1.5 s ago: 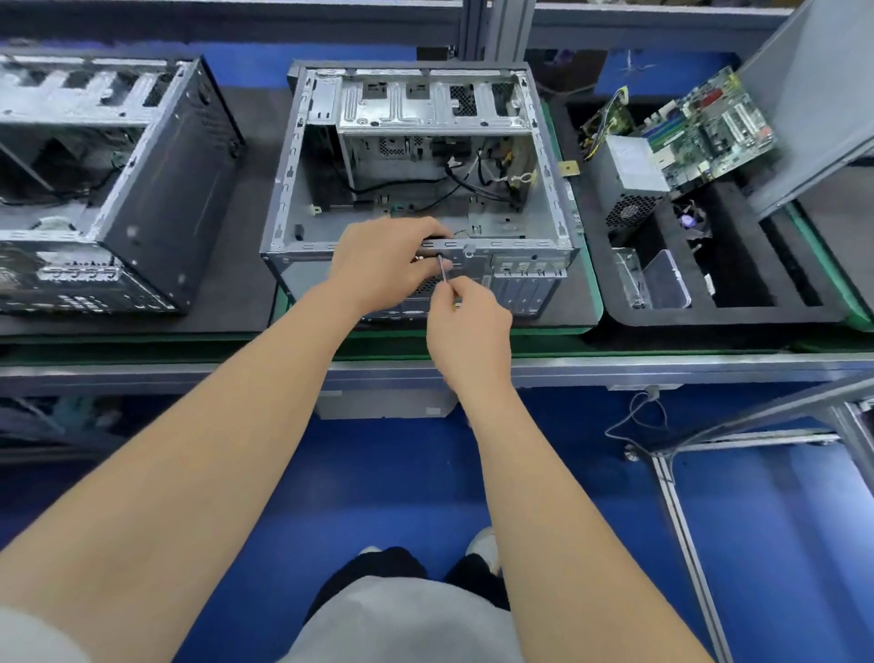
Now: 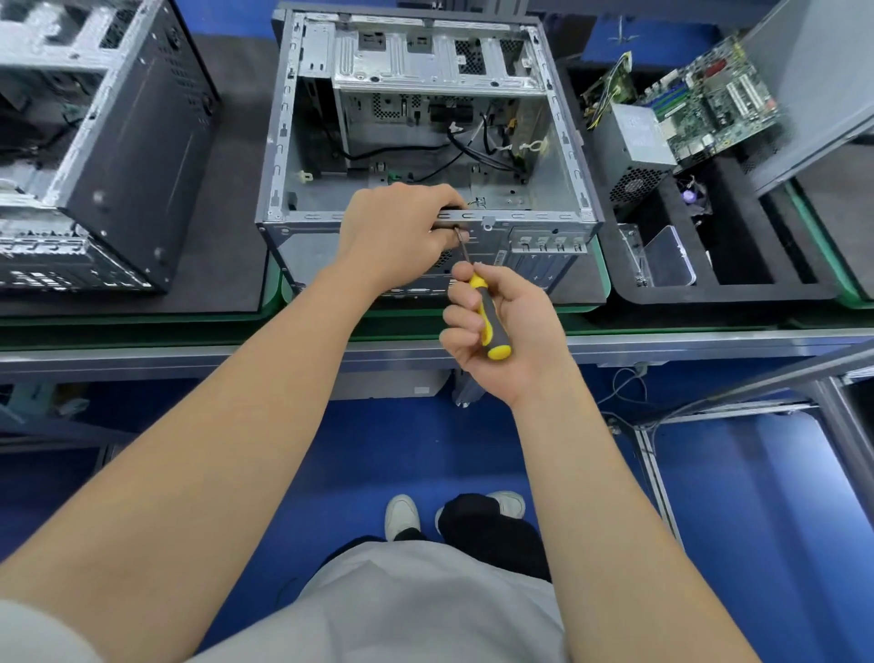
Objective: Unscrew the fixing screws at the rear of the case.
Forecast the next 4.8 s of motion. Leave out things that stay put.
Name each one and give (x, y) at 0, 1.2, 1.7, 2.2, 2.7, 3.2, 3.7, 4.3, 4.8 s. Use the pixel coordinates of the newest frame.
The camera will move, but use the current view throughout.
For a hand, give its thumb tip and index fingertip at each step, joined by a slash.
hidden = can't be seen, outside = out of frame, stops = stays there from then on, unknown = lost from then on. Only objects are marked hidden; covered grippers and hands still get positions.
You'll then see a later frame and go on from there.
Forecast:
yellow and grey screwdriver: (482, 301) (488, 299) (463, 263) (471, 305) (465, 291) (465, 261) (466, 264) (468, 269) (478, 305)
right hand: (468, 277)/(460, 281) (466, 270)/(447, 268) (468, 277)/(463, 291) (466, 280)/(438, 285) (455, 265)/(440, 272) (475, 265)/(464, 306) unknown

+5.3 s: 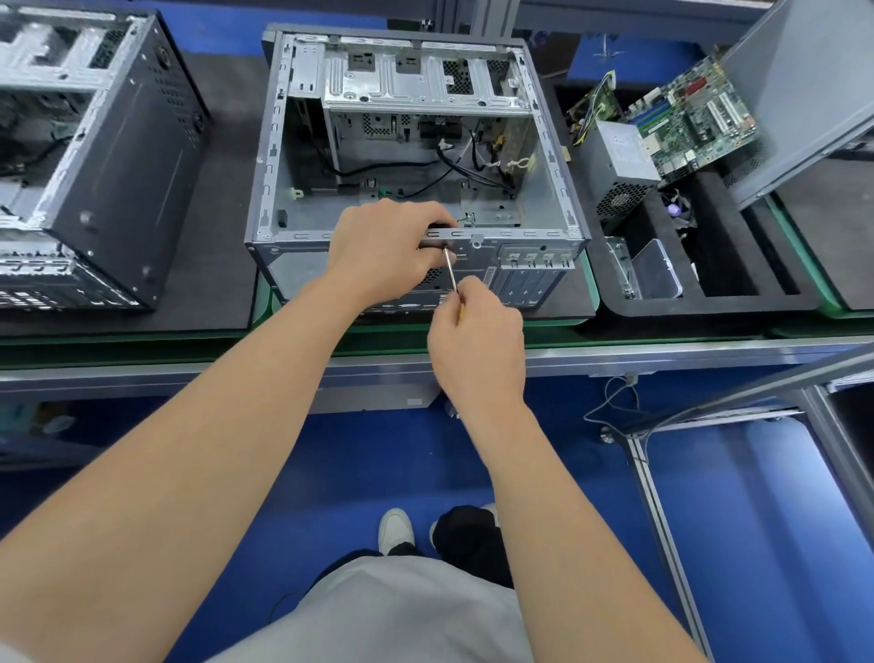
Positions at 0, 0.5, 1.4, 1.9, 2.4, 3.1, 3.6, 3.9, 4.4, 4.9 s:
yellow and grey screwdriver: (459, 301) (466, 327) (458, 283) (472, 323) (455, 328) (468, 322) (469, 320) (467, 324) (461, 327) (461, 335)
left hand: (455, 246)/(453, 219) (459, 244)/(454, 216) (456, 244)/(455, 216) (452, 241)/(454, 216) (450, 242)/(455, 215) (453, 241)/(457, 216) (413, 241)/(450, 201) (425, 249)/(435, 256) (449, 257)/(460, 260) (451, 262)/(466, 270)
right hand: (457, 298)/(459, 321) (453, 285)/(430, 301) (463, 291)/(460, 311) (456, 279)/(429, 285) (444, 287)/(422, 287) (456, 277)/(424, 285) (449, 279)/(433, 276) (450, 279)/(431, 280) (450, 279)/(431, 287) (449, 288)/(430, 299)

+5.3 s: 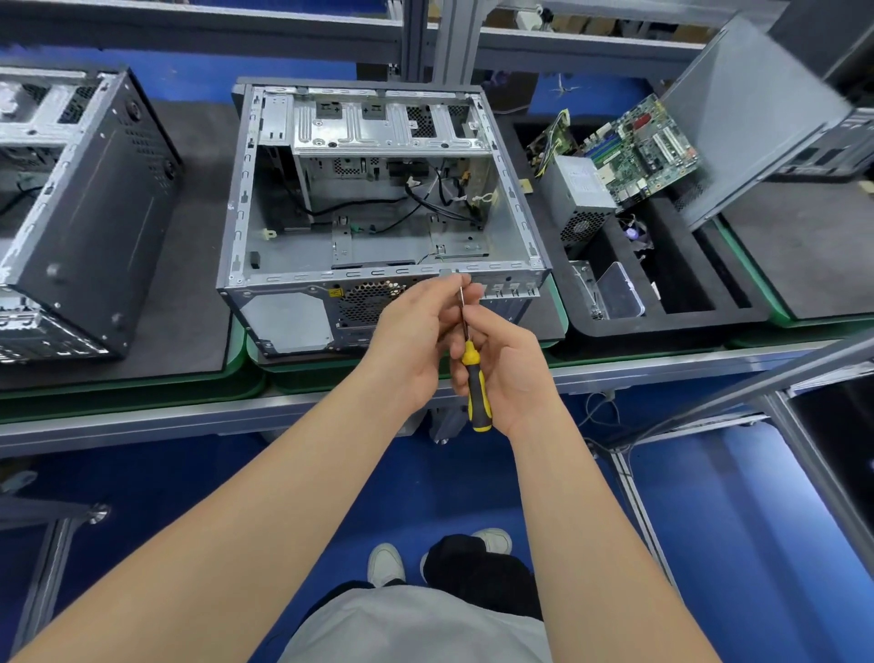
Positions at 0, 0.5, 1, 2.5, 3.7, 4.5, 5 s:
yellow and grey screwdriver: (472, 361) (606, 333) (657, 317) (619, 223) (357, 349) (361, 362) (353, 349)
left hand: (461, 283)/(479, 290) (606, 258)/(617, 264) (625, 253)/(628, 254) (604, 173)/(612, 165) (341, 298)/(349, 246) (339, 289)/(347, 247) (336, 288)/(348, 249)
right hand: (461, 310)/(452, 330) (604, 283)/(594, 293) (648, 283)/(631, 287) (607, 190)/(600, 194) (338, 312)/(322, 327) (342, 322)/(324, 336) (340, 317)/(321, 325)

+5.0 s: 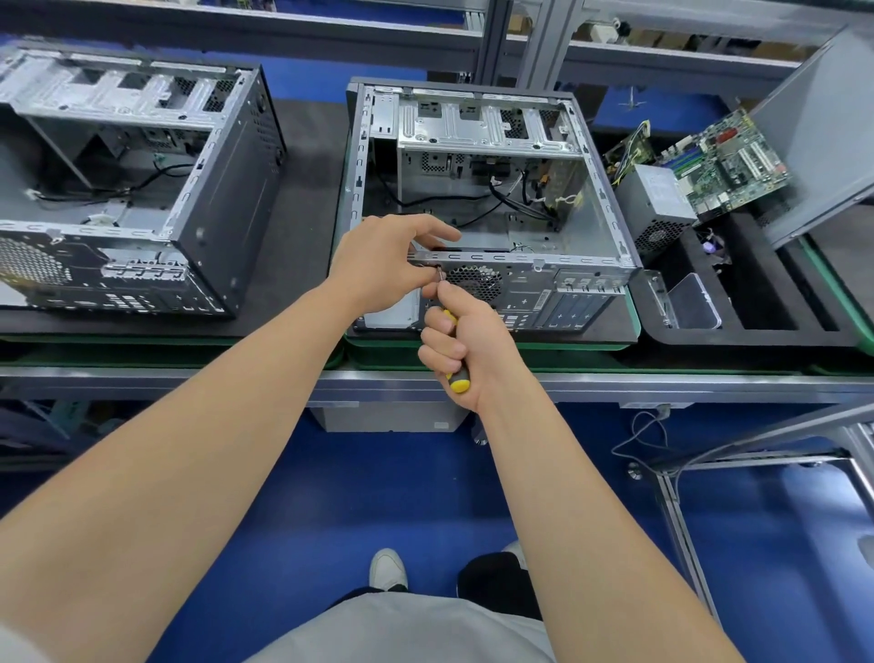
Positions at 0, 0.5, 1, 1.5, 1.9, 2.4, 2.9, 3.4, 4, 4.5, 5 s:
yellow and grey screwdriver: (451, 325) (453, 328) (455, 328) (446, 290) (453, 333) (442, 293) (448, 334) (445, 330) (447, 336) (439, 329) (445, 293)
left hand: (437, 269)/(452, 235) (440, 270)/(452, 239) (440, 267)/(451, 235) (442, 259)/(455, 236) (451, 255)/(455, 232) (412, 272)/(455, 240) (450, 261)/(456, 234) (403, 273)/(453, 241) (449, 257)/(455, 234) (405, 267)/(452, 241) (448, 258)/(454, 235)
right hand: (441, 295)/(426, 300) (451, 293)/(435, 308) (440, 294)/(429, 298) (450, 299)/(448, 306) (440, 296)/(420, 300) (448, 303)/(430, 309) (448, 309)/(419, 309) (437, 306)/(420, 304) (443, 302)/(422, 303) (437, 297)/(413, 292) (449, 300)/(448, 299)

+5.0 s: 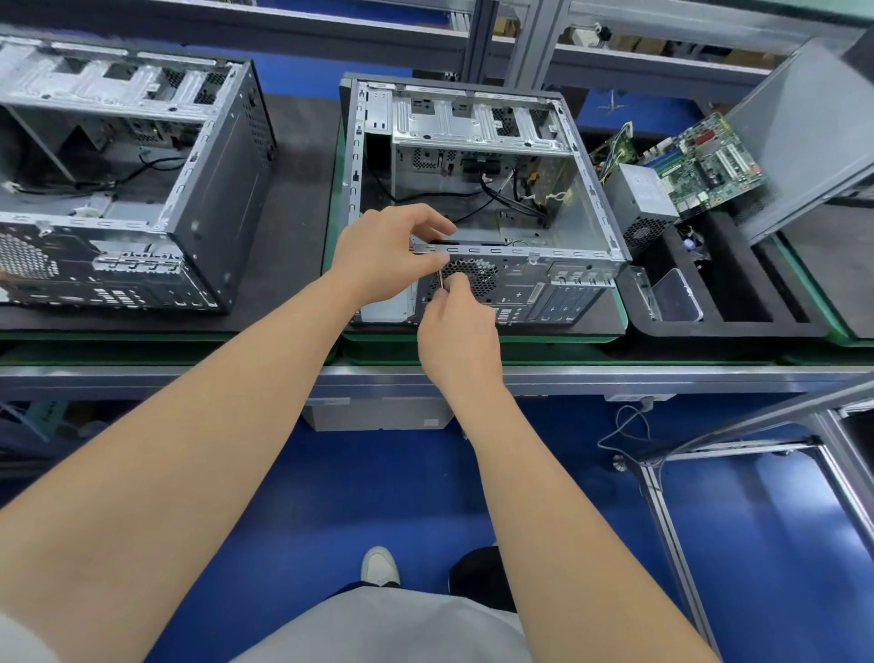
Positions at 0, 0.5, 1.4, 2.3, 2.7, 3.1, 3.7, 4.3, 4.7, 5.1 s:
yellow and grey screwdriver: (444, 286) (444, 320) (448, 324) (443, 284) (453, 322) (450, 324) (450, 328) (448, 326) (443, 288) (455, 321)
left hand: (446, 251)/(452, 229) (418, 240)/(449, 234) (444, 248)/(453, 226) (420, 259)/(452, 233) (445, 248)/(451, 226) (421, 260)/(451, 233) (430, 261)/(449, 223) (429, 259)/(447, 221) (439, 253)/(448, 220) (440, 251)/(447, 224)
right hand: (447, 292)/(446, 291) (436, 289)/(419, 273) (442, 288)/(424, 281) (445, 297)/(446, 267) (439, 293)/(420, 294) (440, 302)/(422, 294) (450, 304)/(423, 308) (438, 301)/(420, 299) (447, 305)/(452, 301) (445, 291)/(426, 298)

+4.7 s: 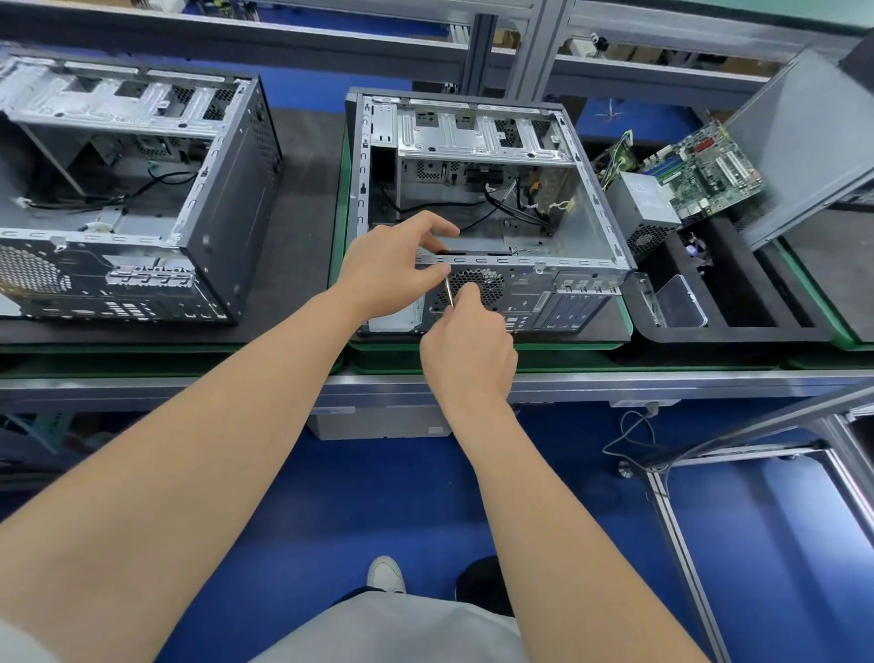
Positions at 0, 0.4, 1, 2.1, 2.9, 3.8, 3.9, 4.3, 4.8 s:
yellow and grey screwdriver: (451, 298) (464, 331) (451, 325) (458, 337) (464, 337) (451, 287) (451, 289) (458, 338) (460, 340)
left hand: (447, 264)/(455, 231) (448, 262)/(454, 235) (412, 274)/(454, 241) (426, 260)/(454, 241) (455, 261)/(458, 240) (444, 264)/(459, 244) (451, 263)/(458, 243) (431, 270)/(456, 246) (415, 272)/(458, 246)
right hand: (455, 315)/(460, 311) (453, 301)/(434, 308) (457, 305)/(441, 303) (448, 299)/(428, 298) (450, 291)/(441, 306) (452, 291)/(457, 301) (450, 288)/(458, 297) (448, 283)/(425, 287) (451, 287)/(433, 281)

